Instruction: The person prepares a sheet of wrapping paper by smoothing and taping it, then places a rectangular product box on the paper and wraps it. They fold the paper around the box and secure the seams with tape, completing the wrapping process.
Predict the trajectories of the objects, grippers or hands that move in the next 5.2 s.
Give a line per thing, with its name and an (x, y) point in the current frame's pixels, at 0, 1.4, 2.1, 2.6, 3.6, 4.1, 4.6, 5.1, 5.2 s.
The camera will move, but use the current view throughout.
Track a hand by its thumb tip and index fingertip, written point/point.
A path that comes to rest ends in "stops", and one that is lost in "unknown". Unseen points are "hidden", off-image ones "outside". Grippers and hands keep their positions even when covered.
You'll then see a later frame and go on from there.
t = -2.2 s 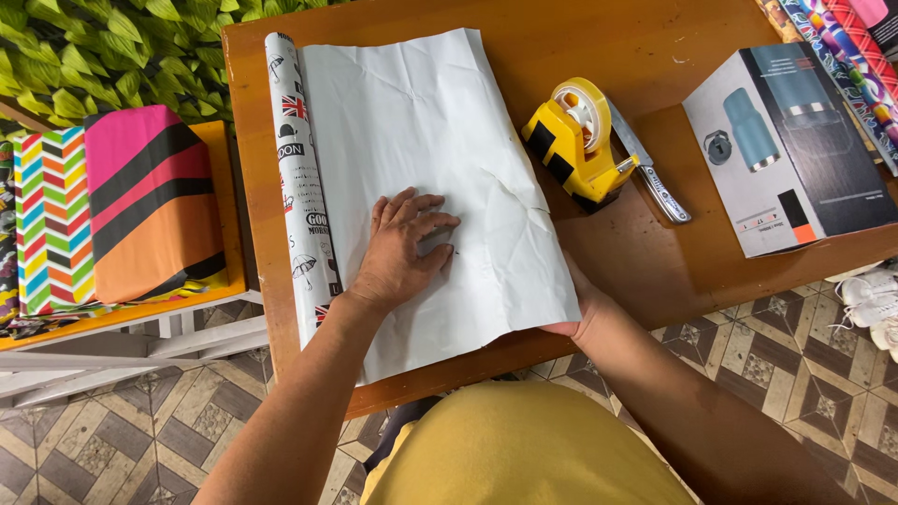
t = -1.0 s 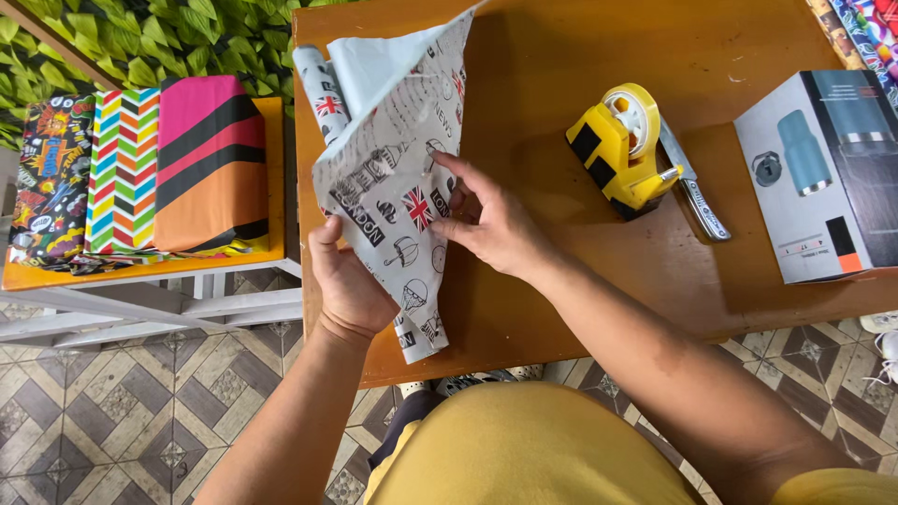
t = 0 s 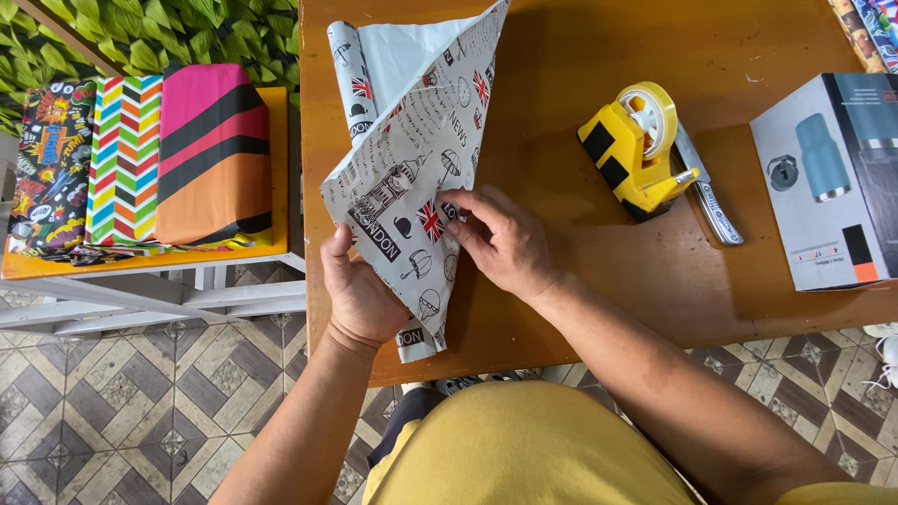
London-print wrapping paper roll: (414, 182) (421, 167) (444, 160) (441, 152) (459, 162) stops
left hand: (336, 225)/(405, 199) (386, 223)/(446, 190) (486, 282)/(485, 219) (482, 255)/(491, 213) (467, 224)/(486, 187) (483, 229)/(491, 188) (487, 231)/(492, 186) (490, 213)/(489, 184) (530, 210)/(521, 183)
right hand: (446, 226)/(444, 194) (483, 221)/(470, 193) (517, 233)/(505, 207) (516, 234)/(510, 209) (550, 224)/(541, 204) (511, 243)/(500, 228) (511, 242)/(506, 221) (684, 148)/(673, 158) (660, 162)/(647, 179)

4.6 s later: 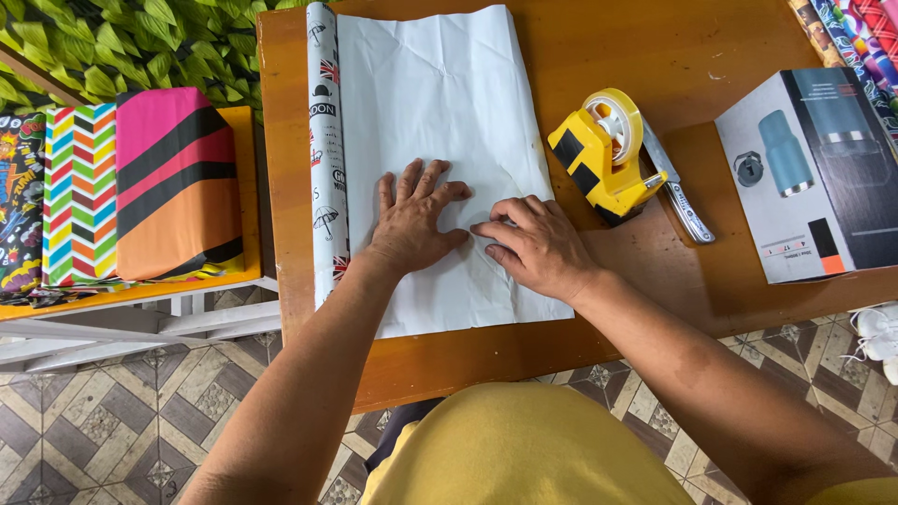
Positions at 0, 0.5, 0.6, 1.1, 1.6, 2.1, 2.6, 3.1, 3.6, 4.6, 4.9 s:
yellow tape dispenser: (602, 156) (602, 156) (602, 156) (595, 140) (598, 138) (598, 140) (600, 163) stops
left hand: (464, 242)/(466, 196) (466, 224)/(462, 194) (504, 220)/(494, 192) (616, 207)/(601, 191) (616, 205)/(600, 189) (613, 204)/(599, 188) (592, 209)/(587, 230) (476, 246)/(468, 247) (459, 245)/(459, 253) (456, 229)/(448, 231) (457, 234)/(446, 232)
right hand: (487, 253)/(481, 232) (657, 145)/(647, 156) (633, 161)/(623, 177) (641, 163)/(630, 174) (649, 190)/(639, 200) (632, 195)/(627, 202) (606, 234)/(592, 241) (513, 266)/(513, 271) (492, 262)/(479, 257) (479, 252)/(492, 256) (482, 251)/(495, 256)

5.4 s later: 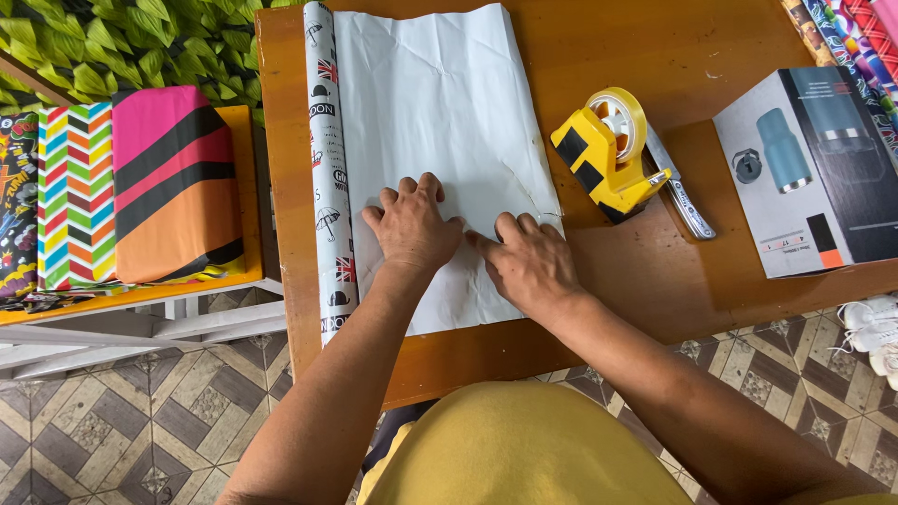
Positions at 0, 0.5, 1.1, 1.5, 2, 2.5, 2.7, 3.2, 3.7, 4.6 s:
London-print wrapping paper roll: (432, 171) (432, 171) (432, 171) (413, 176) (382, 183) (449, 167) (444, 179) (446, 187) (442, 185) (453, 178)
left hand: (457, 230)/(436, 202) (453, 215)/(434, 202) (483, 265)/(473, 221) (491, 319)/(485, 250) (400, 228)/(411, 230) (404, 191)/(437, 167) (386, 243)/(399, 234) (371, 274)/(375, 282) (369, 276)/(372, 281) (438, 222)/(421, 170)
right hand: (495, 256)/(472, 240) (500, 257)/(468, 227) (535, 233)/(585, 185) (551, 202)/(540, 178) (433, 283)/(401, 261) (552, 234)/(543, 171) (484, 257)/(476, 214) (476, 270)/(430, 260) (475, 267)/(439, 256) (535, 211)/(535, 163)

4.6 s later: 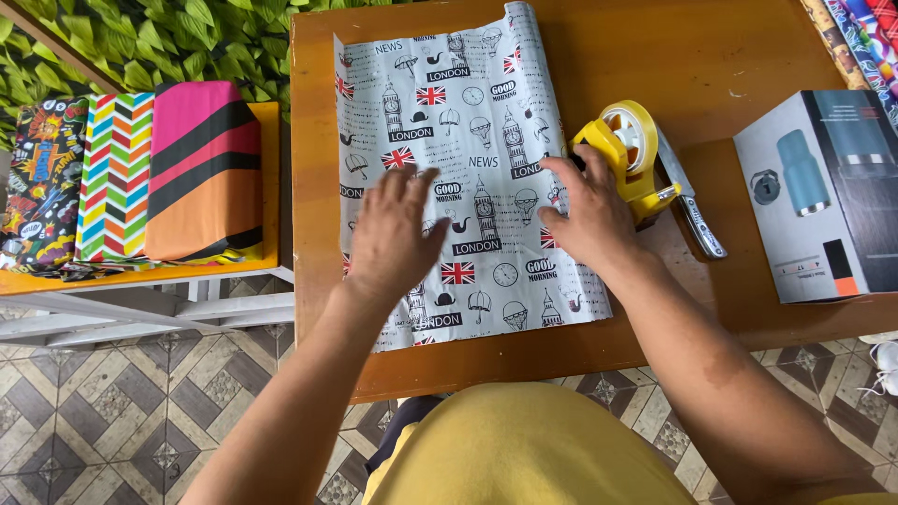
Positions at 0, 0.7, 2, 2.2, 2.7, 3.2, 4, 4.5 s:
left hand: (445, 220)/(432, 169) (342, 238)/(354, 250) (345, 246)/(340, 241) (344, 251)/(341, 247) (346, 263)/(342, 261) (352, 268)/(351, 252) (355, 267)/(343, 247) (351, 261)/(342, 244)
right hand: (541, 217)/(543, 170) (435, 248)/(423, 200) (400, 270)/(359, 249) (400, 267)/(357, 250) (400, 272)/(358, 237) (406, 268)/(356, 232) stops

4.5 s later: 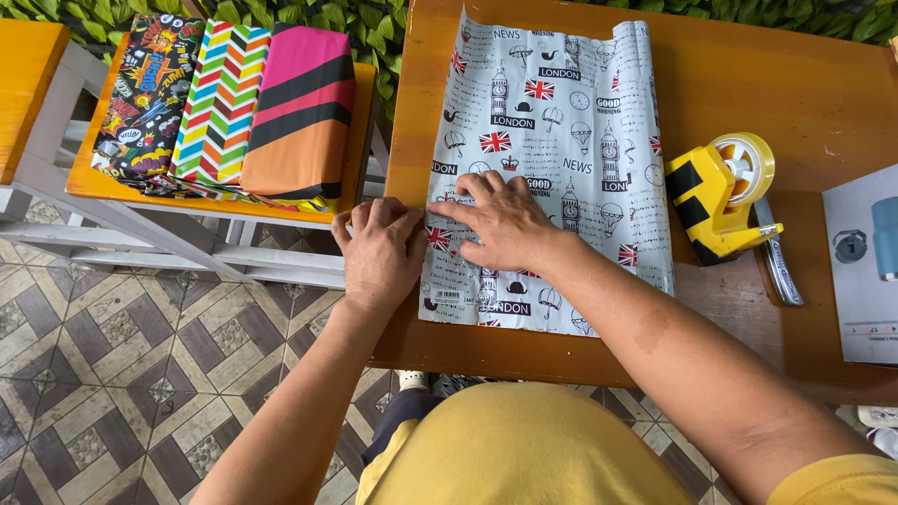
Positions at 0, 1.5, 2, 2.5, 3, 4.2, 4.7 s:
London-print wrapping paper roll: (547, 177) (547, 177) (547, 177) (547, 177) (547, 177) (507, 184) (505, 158)
yellow tape dispenser: (720, 198) (720, 198) (697, 202) outside outside stops
left hand: (423, 234)/(418, 215) (432, 235)/(408, 199) (589, 242)/(596, 211) (617, 239)/(622, 213) (636, 220)/(624, 183) (412, 170)/(401, 165) (463, 80)/(462, 69)
right hand: (473, 250)/(434, 212) (549, 201)/(554, 158) (689, 243)/(737, 222) outside outside (582, 242)/(597, 199) (574, 234)/(599, 201)

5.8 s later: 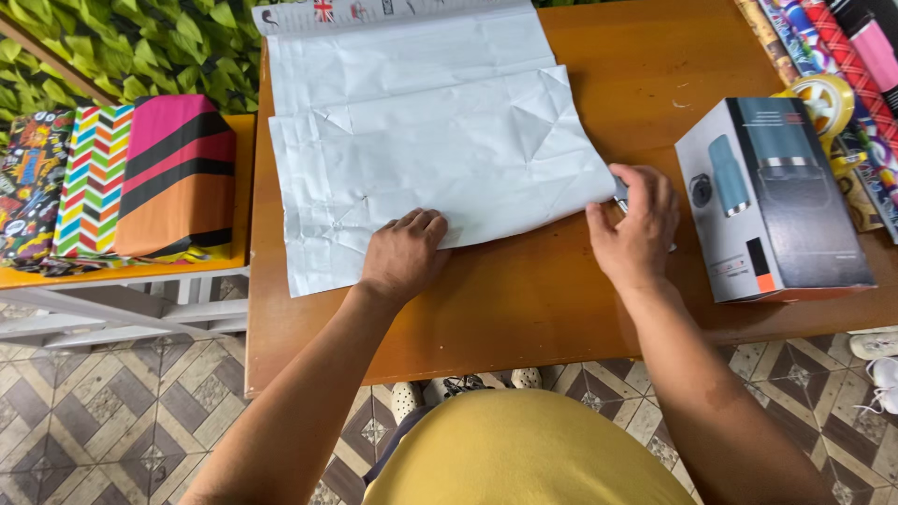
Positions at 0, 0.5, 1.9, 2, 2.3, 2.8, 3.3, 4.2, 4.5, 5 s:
London-print wrapping paper roll: (428, 147) (442, 176) (494, 221) (494, 221) (507, 210) (490, 188) (491, 155) (491, 193) stops
tumbler product box: (772, 196) (772, 196) (772, 196) (772, 196) (772, 196) (772, 196) (772, 196) (772, 196) (772, 196) (818, 197)
left hand: (439, 248)/(438, 227) (448, 274)/(440, 241) (485, 259)/(462, 219) (477, 250)/(456, 210) (489, 236)/(472, 187) (475, 248)/(460, 195) (474, 239)/(455, 189) (475, 145)/(457, 108) (472, 140)/(455, 107) (463, 143)/(453, 113)
right hand: (594, 205)/(614, 172) (625, 183)/(650, 147) (526, 250)/(526, 213) (523, 244)/(523, 211) (513, 178)/(509, 149) (511, 109)/(510, 80) (514, 73)/(504, 23) (532, 149)/(528, 104) (650, 151)/(662, 113) (667, 181)/(679, 134)

